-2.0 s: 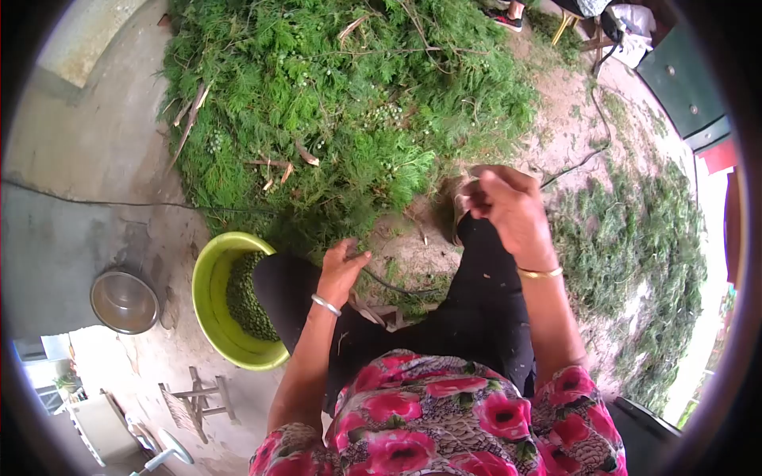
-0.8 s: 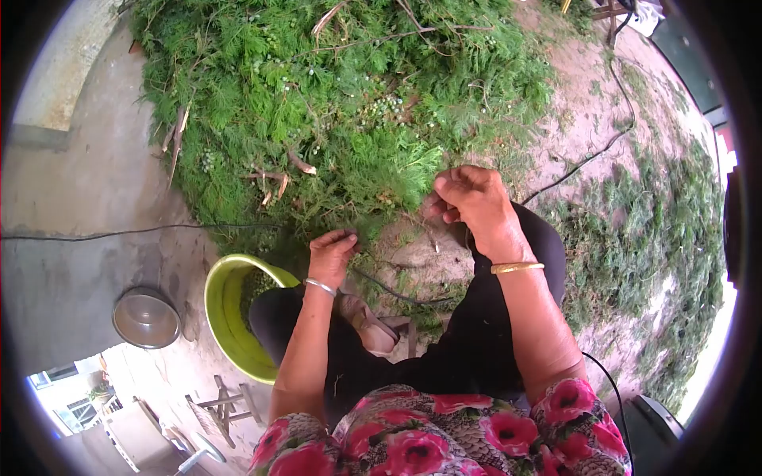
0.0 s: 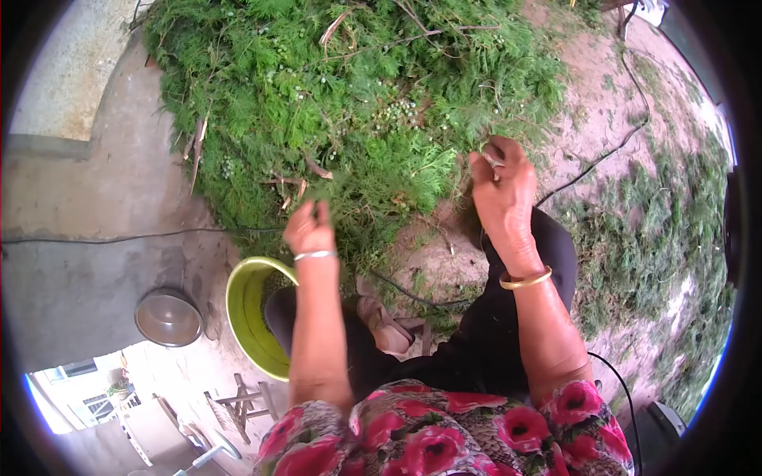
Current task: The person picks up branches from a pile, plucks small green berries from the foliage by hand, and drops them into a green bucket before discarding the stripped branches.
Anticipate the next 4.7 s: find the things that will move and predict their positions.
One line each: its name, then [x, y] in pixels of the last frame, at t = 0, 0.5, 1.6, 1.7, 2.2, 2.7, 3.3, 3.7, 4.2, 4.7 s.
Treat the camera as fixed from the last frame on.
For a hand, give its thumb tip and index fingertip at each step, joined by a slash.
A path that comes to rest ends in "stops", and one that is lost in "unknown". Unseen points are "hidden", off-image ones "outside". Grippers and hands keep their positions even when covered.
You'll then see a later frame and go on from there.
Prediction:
fan-shaped green cypress branch: [414, 167] [414, 167] [343, 158] [330, 167] [365, 243] [322, 294] [361, 317] [366, 309] [360, 329] [351, 333]
left hand: [319, 189]/[318, 188] [438, 200]/[434, 195] [348, 240]/[348, 233] [339, 255]/[337, 245] [390, 369]/[391, 362] [302, 408]/[279, 393] [342, 382]/[331, 377] [256, 398]/[270, 397] [347, 385]/[348, 384] [343, 393]/[346, 393]
right hand: [471, 160]/[491, 143] [497, 157]/[507, 136] [420, 206]/[423, 199] [397, 225]/[401, 214] [355, 342]/[384, 350] [361, 392]/[374, 393] [386, 400]/[397, 399] [386, 393]/[405, 399] [391, 403]/[396, 404] [384, 406]/[396, 404]

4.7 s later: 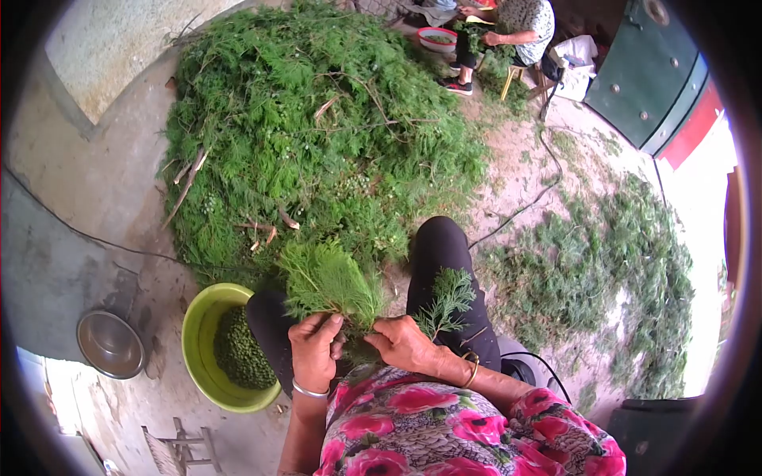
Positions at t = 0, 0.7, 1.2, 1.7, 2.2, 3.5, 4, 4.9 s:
fan-shaped green cypress branch: [337, 293] [339, 301] [361, 275] [342, 298] [345, 296] [358, 306] [360, 299] [349, 315]
left hand: [340, 318]/[340, 324] [329, 324]/[336, 326] [284, 319]/[299, 319] [351, 320]/[342, 310] [359, 321]/[352, 321] [215, 306]/[228, 281] [365, 329]/[364, 340] [329, 332]/[331, 310]
right hand: [371, 337]/[379, 336] [373, 338]/[387, 334] [389, 315]/[409, 317] [382, 333]/[391, 334] [390, 335]/[394, 334] [402, 321]/[406, 328] [387, 325]/[392, 329] [397, 345]/[391, 343]

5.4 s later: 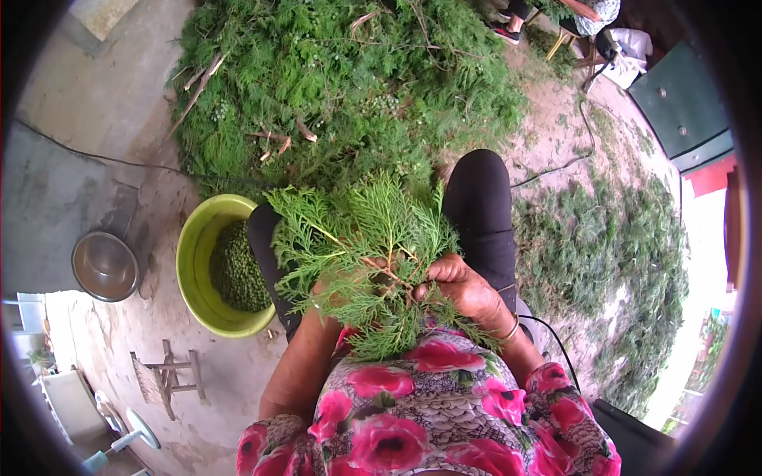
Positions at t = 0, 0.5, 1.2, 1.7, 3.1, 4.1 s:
fan-shaped green cypress branch: [371, 256] [377, 249] [383, 241] [421, 176] [428, 165] [658, 164]
left hand: [376, 286]/[379, 260] [346, 249]/[351, 229] [366, 257]/[349, 234] [157, 255]/[139, 243] [175, 227]/[178, 225] [340, 223]/[340, 223]
right hand: [419, 291]/[411, 295] [420, 284]/[418, 287] [419, 269]/[410, 277] [442, 183]/[444, 185] [471, 183]/[455, 186] [659, 187]/[657, 189]

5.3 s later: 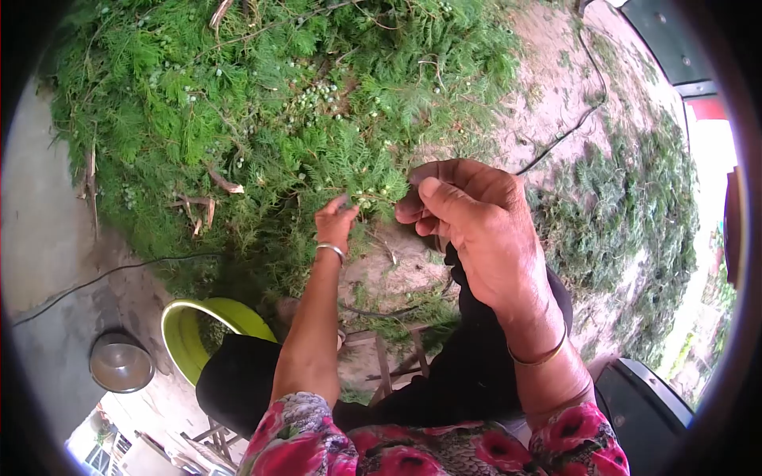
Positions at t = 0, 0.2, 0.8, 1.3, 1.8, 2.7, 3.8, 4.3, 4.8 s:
small cypress sprig with berries: [371, 188] [371, 188] [304, 233] [207, 251] [179, 255] [194, 248] [227, 240] [213, 242] [251, 235]
handful of green berries: hidden hidden hidden hidden hidden hidden hidden [324, 116] [283, 166]
left hand: [353, 206]/[345, 194] [370, 198]/[355, 186] [250, 233]/[245, 240] [228, 271]/[231, 255] [192, 257]/[188, 243] [186, 242]/[189, 232] [241, 260]/[235, 255] [218, 255]/[212, 256] [266, 261]/[240, 275]
right hand: [430, 180]/[415, 185] [437, 181]/[421, 186] [372, 241]/[376, 186] [229, 293]/[275, 310] [201, 271]/[193, 222] [259, 132]/[262, 146] [215, 243]/[222, 217] [309, 86]/[306, 90] [243, 200]/[252, 198]

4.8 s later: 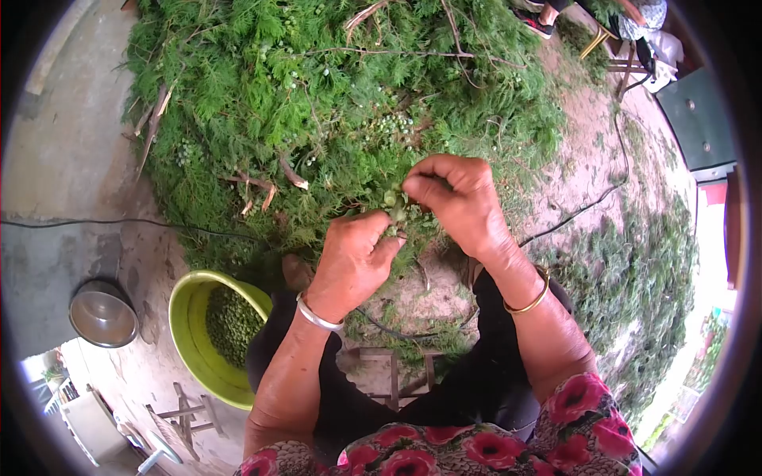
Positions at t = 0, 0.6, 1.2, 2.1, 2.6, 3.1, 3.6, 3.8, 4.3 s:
small cypress sprig with berries: [399, 212] [385, 209] [386, 204] [395, 214] [392, 209] [411, 221] [412, 207] [406, 222] [359, 189]
handful of green berries: [452, 168] [408, 198] [413, 198] [420, 199] [461, 199] [468, 180] [474, 164] [474, 166] [473, 171]
left hand: [400, 237]/[376, 242] [394, 231]/[374, 236] [388, 228]/[385, 216] [388, 238]/[389, 225] [382, 228]/[380, 219] [399, 237]/[397, 230] [384, 221]/[381, 215] [370, 218]/[376, 205] [346, 204]/[350, 196]
right hand: [408, 182]/[411, 183] [388, 217]/[394, 191] [426, 169]/[425, 181] [410, 207]/[409, 193] [451, 157]/[446, 170] [402, 192]/[398, 186] [471, 143]/[465, 145] [416, 179]/[407, 182] [476, 143]/[460, 141]

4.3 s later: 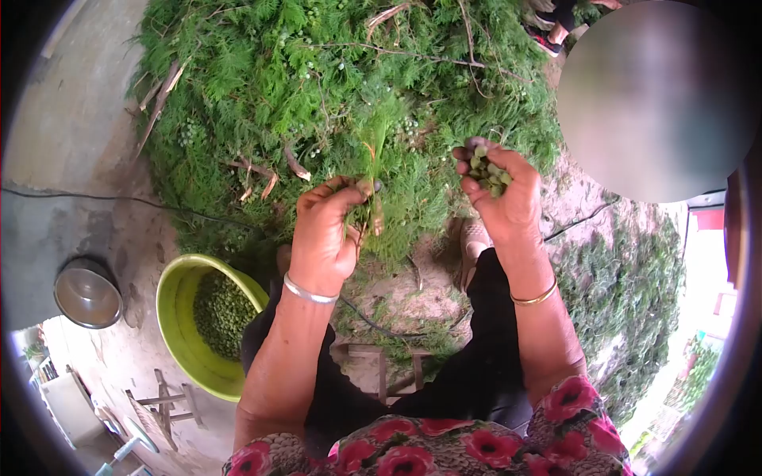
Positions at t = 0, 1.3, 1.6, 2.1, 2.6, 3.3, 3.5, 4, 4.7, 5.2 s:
large forked cypress branch with berries: hidden hidden [415, 190] [409, 192] [402, 197] [418, 147] [356, 151] [394, 153] [392, 153] [422, 182]
left hand: [365, 191]/[369, 185] [660, 313]/[661, 251] [436, 230]/[428, 217] [409, 224]/[402, 216] [364, 183]/[367, 182] [388, 182]/[393, 184] [365, 182]/[388, 180] [383, 220]/[387, 189] [375, 208]/[378, 180] [421, 252]/[408, 212]
right hand: [492, 146]/[477, 143] [411, 344]/[408, 321] [446, 326]/[447, 311] [446, 313]/[449, 299] [430, 246]/[446, 250] [414, 262]/[408, 245] [390, 307]/[410, 247] [494, 186]/[467, 180] [448, 232]/[437, 203] [471, 175]/[466, 177]

